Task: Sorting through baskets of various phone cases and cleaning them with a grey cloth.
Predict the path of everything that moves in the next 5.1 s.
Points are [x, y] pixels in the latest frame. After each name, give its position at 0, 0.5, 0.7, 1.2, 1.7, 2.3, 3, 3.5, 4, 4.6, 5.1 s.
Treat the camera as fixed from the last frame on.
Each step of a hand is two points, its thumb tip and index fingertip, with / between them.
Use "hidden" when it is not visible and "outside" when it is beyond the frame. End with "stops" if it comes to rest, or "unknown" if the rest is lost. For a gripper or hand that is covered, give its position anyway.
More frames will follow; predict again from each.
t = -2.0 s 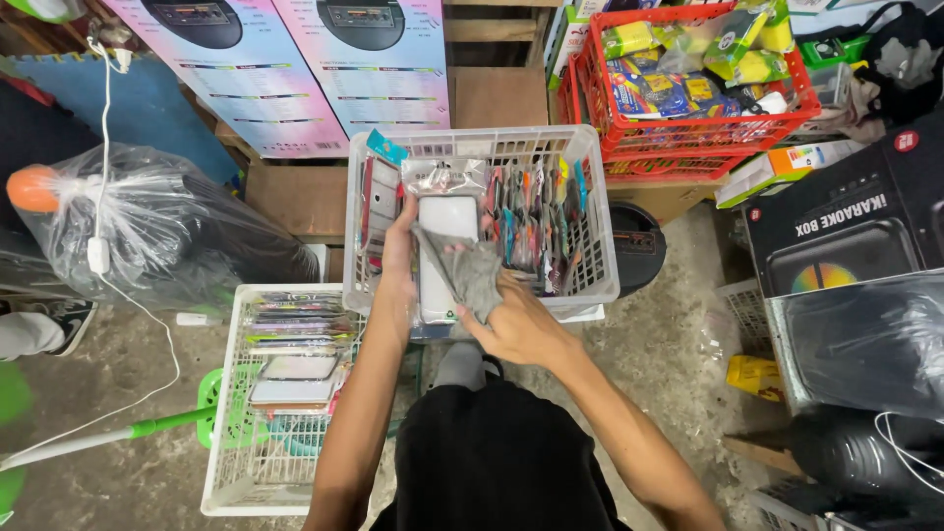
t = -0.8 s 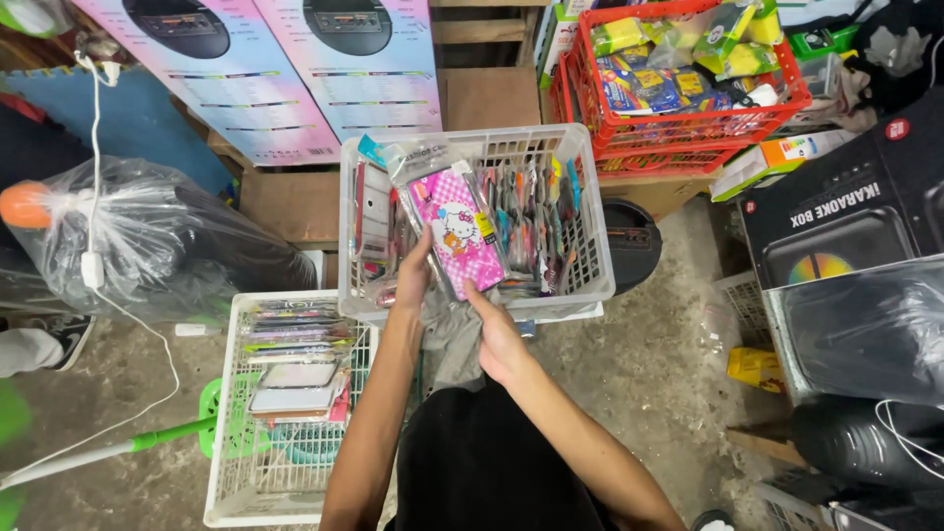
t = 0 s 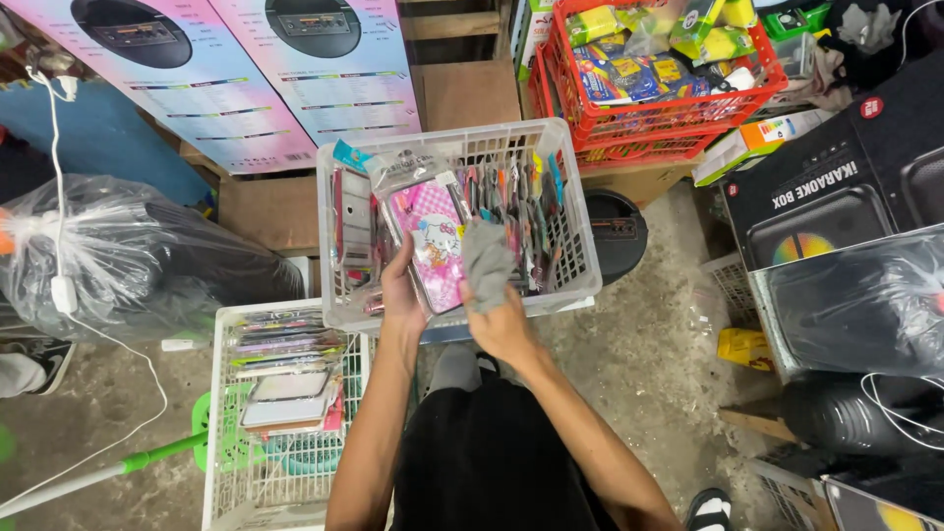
grey cloth: [488, 261] [473, 276] [462, 284] [459, 288] [461, 270] [453, 275] [455, 243] [454, 223] [454, 215] [478, 218] [487, 265]
pink Hello Kitty phone case: [431, 239] [419, 228] [417, 224] [436, 219] [438, 216] [428, 215] [427, 199] [420, 186] [460, 317] [434, 244] [417, 222]
left hand: [406, 237]/[433, 223] [393, 217]/[432, 201] [388, 210]/[438, 194] [386, 217]/[458, 203] [398, 225]/[463, 216] [370, 208]/[442, 193] [402, 231]/[452, 215] [416, 242]/[442, 222] [399, 232]/[433, 208] [386, 214]/[417, 186] [358, 188]/[388, 159]
right hand: [465, 286]/[474, 290] [450, 303]/[451, 282] [441, 317]/[444, 297] [432, 324]/[433, 306] [428, 307]/[428, 283] [432, 321]/[424, 301] [421, 273]/[419, 258] [426, 267]/[419, 246] [426, 253]/[427, 212] [450, 246]/[451, 232] [457, 261]/[450, 251]

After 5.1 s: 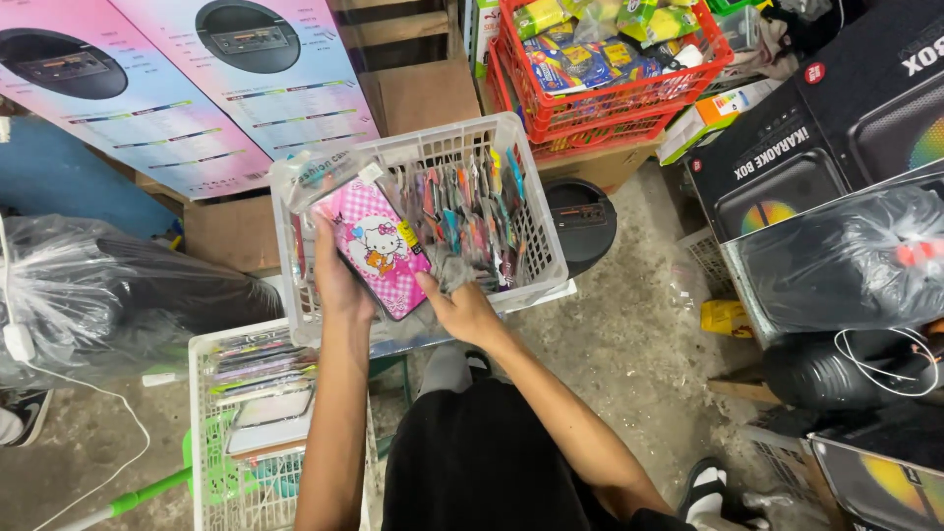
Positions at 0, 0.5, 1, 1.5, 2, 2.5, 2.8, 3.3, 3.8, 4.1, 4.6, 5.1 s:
grey cloth: [451, 277] [467, 287] stops
pink Hello Kitty phone case: [372, 243] [401, 243] [315, 212] [338, 207] [336, 204] [322, 206] [325, 212] [332, 223] [332, 223] [332, 223] hidden hidden
red-edged phone case in teal-topped packet: [301, 243] [301, 243] [301, 243] [301, 243] [301, 243] [301, 243] [301, 243] [301, 243] [301, 243] [303, 211] [326, 215] [317, 251]
left hand: [307, 215]/[338, 181] [399, 273]/[393, 269] [320, 238]/[288, 217] [340, 221]/[313, 207] [315, 211]/[297, 209] [338, 216]/[279, 182] [341, 228]/[309, 169] [333, 300]/[329, 280] [335, 274]/[352, 248] [335, 253]/[326, 217] [335, 218]/[323, 205] [322, 252]/[335, 244]
right hand: [419, 277]/[413, 267] [439, 276]/[435, 282] [445, 276]/[439, 280] [447, 278]/[444, 281] [448, 276]/[444, 285] [449, 276]/[445, 281] [452, 276]/[452, 286] [450, 279]/[446, 278] [449, 277]/[443, 283] [449, 278]/[445, 281] [454, 278]/[449, 282] [453, 280]/[452, 286]

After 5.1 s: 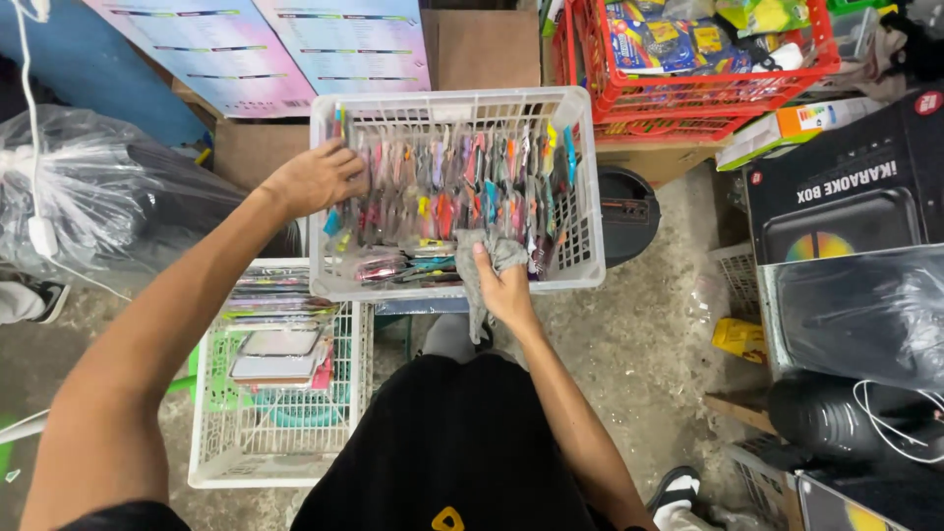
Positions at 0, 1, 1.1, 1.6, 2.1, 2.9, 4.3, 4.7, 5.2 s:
brown phone case with pink label: hidden hidden hidden hidden hidden hidden [259, 394] [254, 378] [194, 395]
left hand: [344, 190]/[360, 184] [330, 191]/[356, 172] [319, 201]/[363, 168] [366, 162]/[352, 114] [353, 174]/[335, 112] [355, 165]/[332, 110] [279, 382]/[269, 400] [259, 371]/[267, 382] [201, 416]/[196, 423]
right hand: [478, 245]/[475, 251] [478, 242]/[471, 244] [477, 243]/[471, 247] [476, 240]/[471, 243] [478, 239]/[469, 242] [475, 239]/[470, 244] [474, 250]/[474, 241] [477, 247]/[475, 242] [475, 238]/[481, 219]

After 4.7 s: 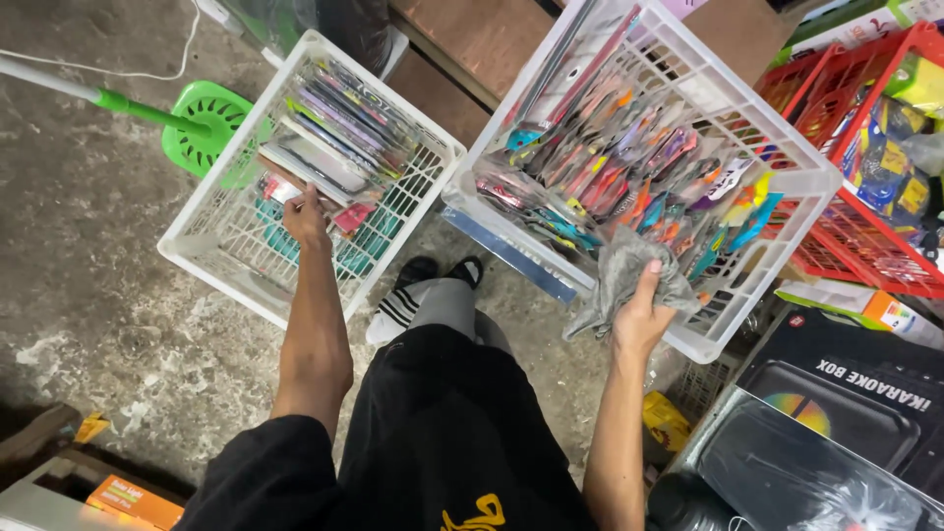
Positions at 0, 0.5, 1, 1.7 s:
grey cloth: [631, 280] [633, 275] [643, 280] [732, 357]
brown phone case with pink label: [299, 181] [255, 170] [555, 150] [725, 274]
left hand: [309, 179]/[307, 193] [252, 196]/[240, 198] [523, 183]/[509, 168] [675, 299]/[696, 236]
right hand: [655, 265]/[649, 255] [662, 258]/[673, 239] [678, 267]/[703, 247] [698, 322]/[714, 313]

